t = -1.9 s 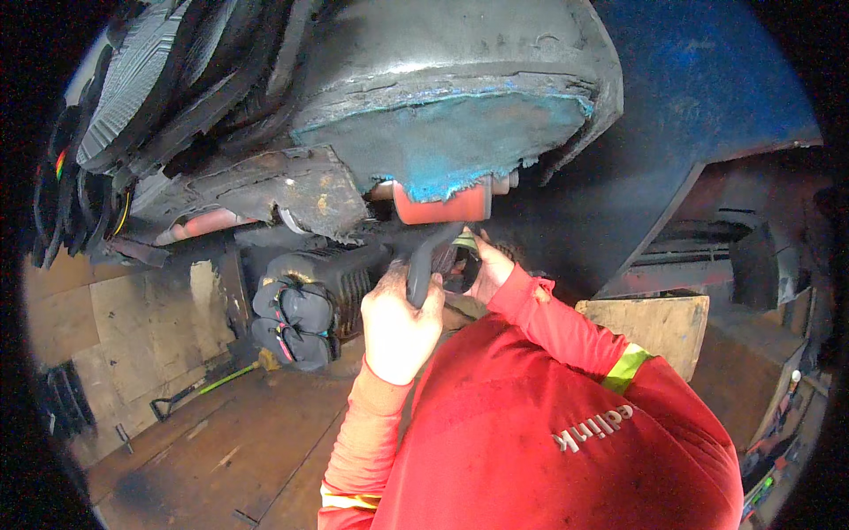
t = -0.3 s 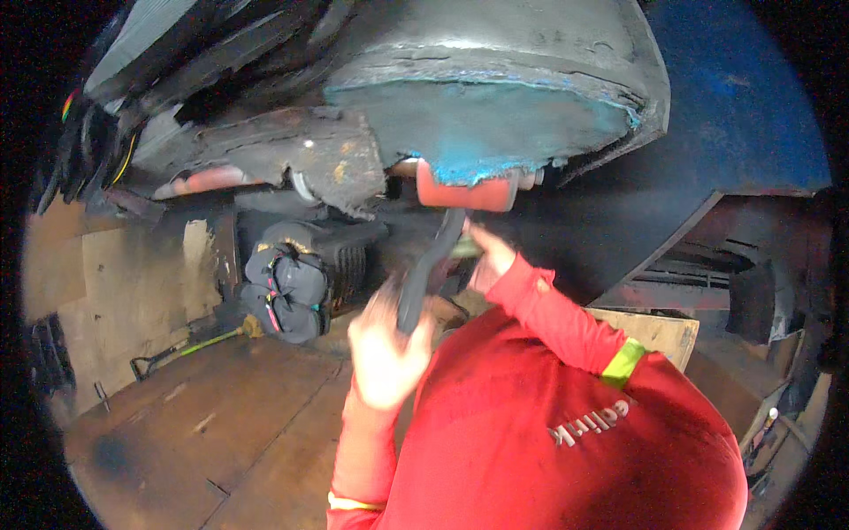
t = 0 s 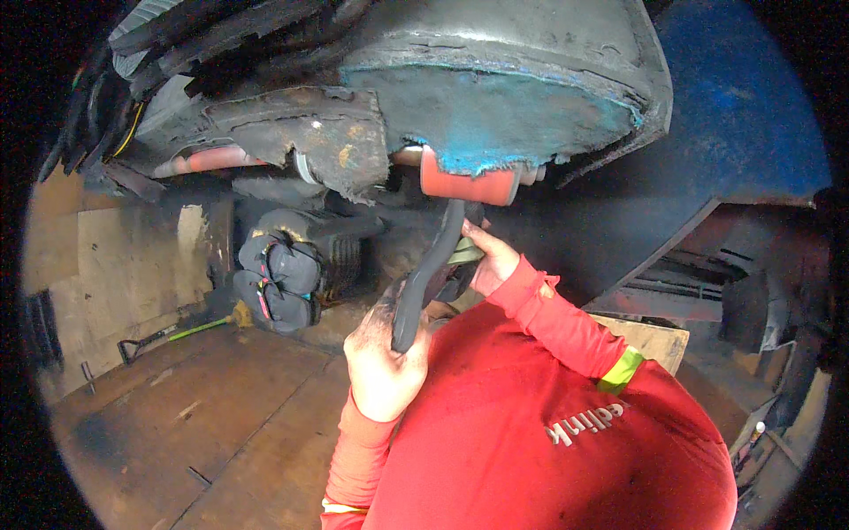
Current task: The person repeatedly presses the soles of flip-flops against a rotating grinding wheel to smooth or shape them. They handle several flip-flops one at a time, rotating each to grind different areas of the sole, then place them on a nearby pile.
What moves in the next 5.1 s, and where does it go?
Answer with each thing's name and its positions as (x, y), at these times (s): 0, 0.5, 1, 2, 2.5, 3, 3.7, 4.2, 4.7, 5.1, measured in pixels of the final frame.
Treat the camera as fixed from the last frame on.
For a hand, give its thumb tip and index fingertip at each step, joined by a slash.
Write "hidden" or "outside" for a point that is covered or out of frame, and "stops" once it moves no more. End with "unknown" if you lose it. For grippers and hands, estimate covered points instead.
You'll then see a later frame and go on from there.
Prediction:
black flip-flop with olive green straps: (430, 273) (441, 257) (437, 290) (450, 250) (474, 247) (455, 259) (478, 243) (476, 258) (445, 254) (467, 244)
left hand: (415, 327)/(405, 296) (427, 297)/(421, 285) (413, 354)/(401, 318) (466, 263)/(455, 228) (485, 261)/(475, 217) (469, 278)/(452, 228) (479, 252)/(470, 214) (475, 274)/(460, 227) (446, 259)/(443, 229) (466, 245)/(463, 214)
right hand: (463, 222)/(444, 218) (470, 210)/(451, 213) (467, 243)/(462, 210) (465, 221)/(448, 213) (489, 214)/(473, 206) (460, 242)/(464, 209) (490, 215)/(478, 207) (479, 231)/(476, 211) (454, 233)/(451, 207) (476, 214)/(464, 206)

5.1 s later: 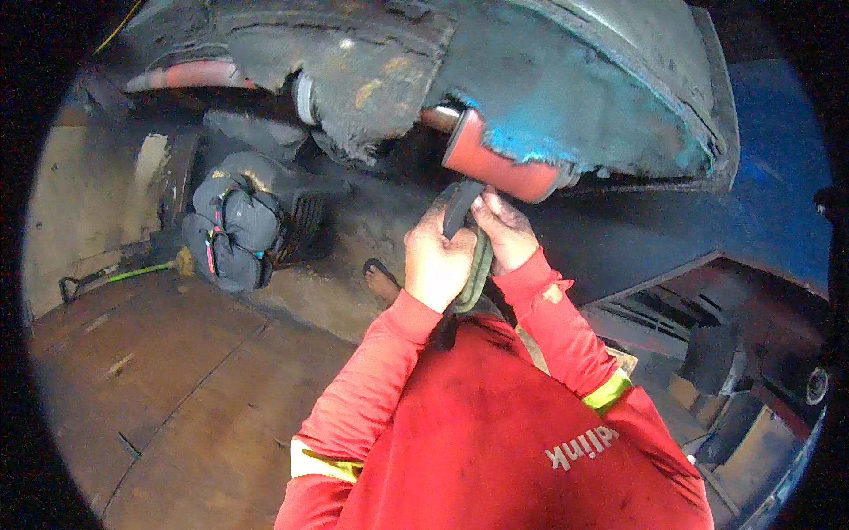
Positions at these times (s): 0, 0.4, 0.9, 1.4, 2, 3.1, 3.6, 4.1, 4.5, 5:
black flip-flop with olive green straps: (460, 232) (460, 250) (470, 257) (444, 240) (461, 255) (455, 237) (443, 231) (460, 230) (453, 223) (454, 218)
left hand: (461, 233)/(465, 199) (451, 259)/(450, 214) (485, 211)/(484, 194) (460, 243)/(450, 224) (474, 210)/(441, 216) (470, 248)/(465, 221) (466, 222)/(446, 221) (473, 241)/(464, 214) (479, 234)/(465, 210) (483, 215)/(455, 211)
right hand: (476, 202)/(463, 190) (465, 224)/(477, 186) (490, 190)/(476, 184) (428, 286)/(453, 215) (440, 281)/(453, 209) (448, 279)/(480, 207) (420, 294)/(446, 215) (448, 270)/(471, 214) (430, 262)/(467, 207) (430, 287)/(441, 221)

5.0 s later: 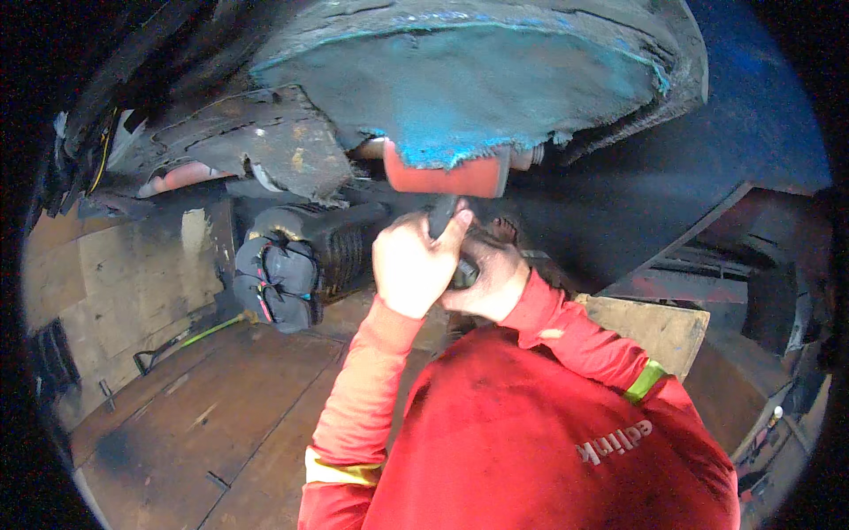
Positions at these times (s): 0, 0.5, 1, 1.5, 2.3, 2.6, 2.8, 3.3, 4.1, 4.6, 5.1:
left hand: (469, 218)/(445, 220) (458, 235)/(450, 219) (473, 229)/(465, 209) (462, 226)/(436, 227) (475, 214)/(458, 212) (478, 229)/(463, 210) (472, 235)/(456, 216) (477, 213)/(459, 220) (474, 220)/(445, 225) (459, 232)/(443, 225) (478, 213)/(463, 212)
right hand: (442, 299)/(440, 233) (445, 300)/(445, 237) (462, 268)/(472, 210) (433, 274)/(438, 224) (451, 276)/(450, 221) (464, 269)/(466, 213) (449, 276)/(451, 221) (451, 286)/(463, 225) (447, 275)/(451, 216) (430, 296)/(434, 228) (456, 277)/(468, 224)

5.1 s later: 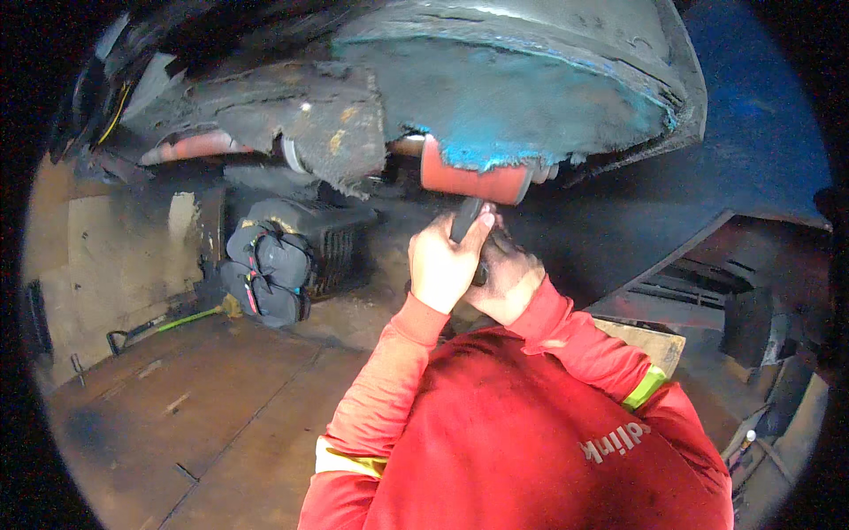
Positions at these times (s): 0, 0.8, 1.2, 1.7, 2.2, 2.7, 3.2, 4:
black flip-flop with olive green straps: (467, 228) (434, 323) (425, 401) (456, 416) (473, 393) (493, 197) (492, 160) (532, 128)
left hand: (488, 220)/(471, 219) (406, 304)/(386, 247) (418, 377)/(405, 324) (460, 388)/(444, 337) (475, 368)/(461, 317) (482, 331)/(429, 239) (481, 281)/(449, 203) unknown
right hand: (459, 280)/(475, 230) (475, 423)/(484, 267) (464, 421)/(499, 274) (480, 412)/(497, 344) (498, 371)/(521, 317) (705, 186)/(707, 98) (543, 306)/(563, 250) (525, 290)/(559, 209)

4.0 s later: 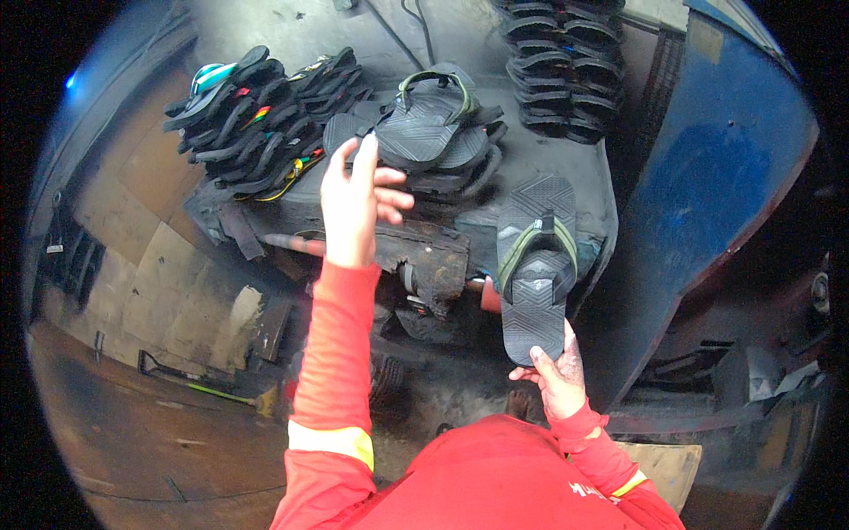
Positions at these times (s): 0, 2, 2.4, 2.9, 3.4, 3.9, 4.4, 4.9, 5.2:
black flip-flop with pink and yellow straps: (326, 384) (326, 384) (326, 384) (384, 396) (453, 394) (493, 352) (495, 350) (490, 349) (460, 364)
left hand: (376, 145)/(361, 147) (282, 223)/(290, 230) (332, 407)/(344, 416) (360, 437)/(373, 433) (449, 371)/(444, 374) (499, 337)/(489, 331) (501, 339)/(490, 338) (497, 341)/(486, 338) (469, 361)/(457, 335)
right hand: (535, 349)/(553, 311) (525, 400)/(521, 375) (525, 419)/(521, 399) (409, 400)/(401, 377) (465, 416)/(459, 378) (481, 369)/(489, 344) (487, 369)/(491, 346) (485, 369)/(493, 341) (497, 369)/(500, 344)

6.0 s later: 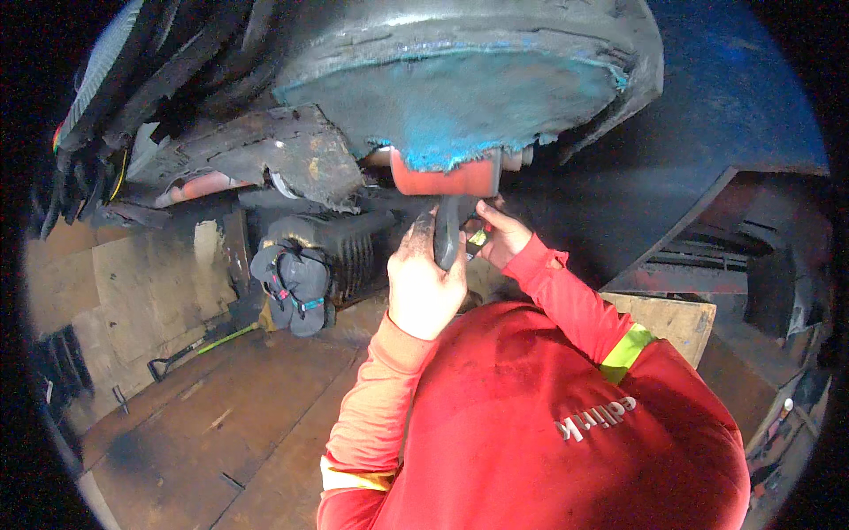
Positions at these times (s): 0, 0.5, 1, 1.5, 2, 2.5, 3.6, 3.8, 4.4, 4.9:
black flip-flop with pink and yellow straps: (452, 231) (450, 229) (434, 231) (437, 227) (420, 279) (441, 241) (437, 289) (444, 284) (463, 248) (451, 293)
left hand: (452, 242)/(438, 210) (454, 255)/(434, 220) (442, 261)/(422, 226) (445, 258)/(425, 223) (409, 361)/(385, 315) (432, 312)/(411, 264) (419, 388)/(398, 352) (430, 360)/(407, 317) (444, 334)/(423, 299) (464, 244)/(461, 226)
right hand: (476, 201)/(458, 195) (484, 202)/(458, 198) (473, 200)/(451, 202) (478, 197)/(456, 199) (448, 253)/(470, 204) (473, 218)/(474, 181) (462, 273)/(470, 198) (464, 253)/(477, 194) (457, 285)/(467, 207) (454, 288)/(448, 208)

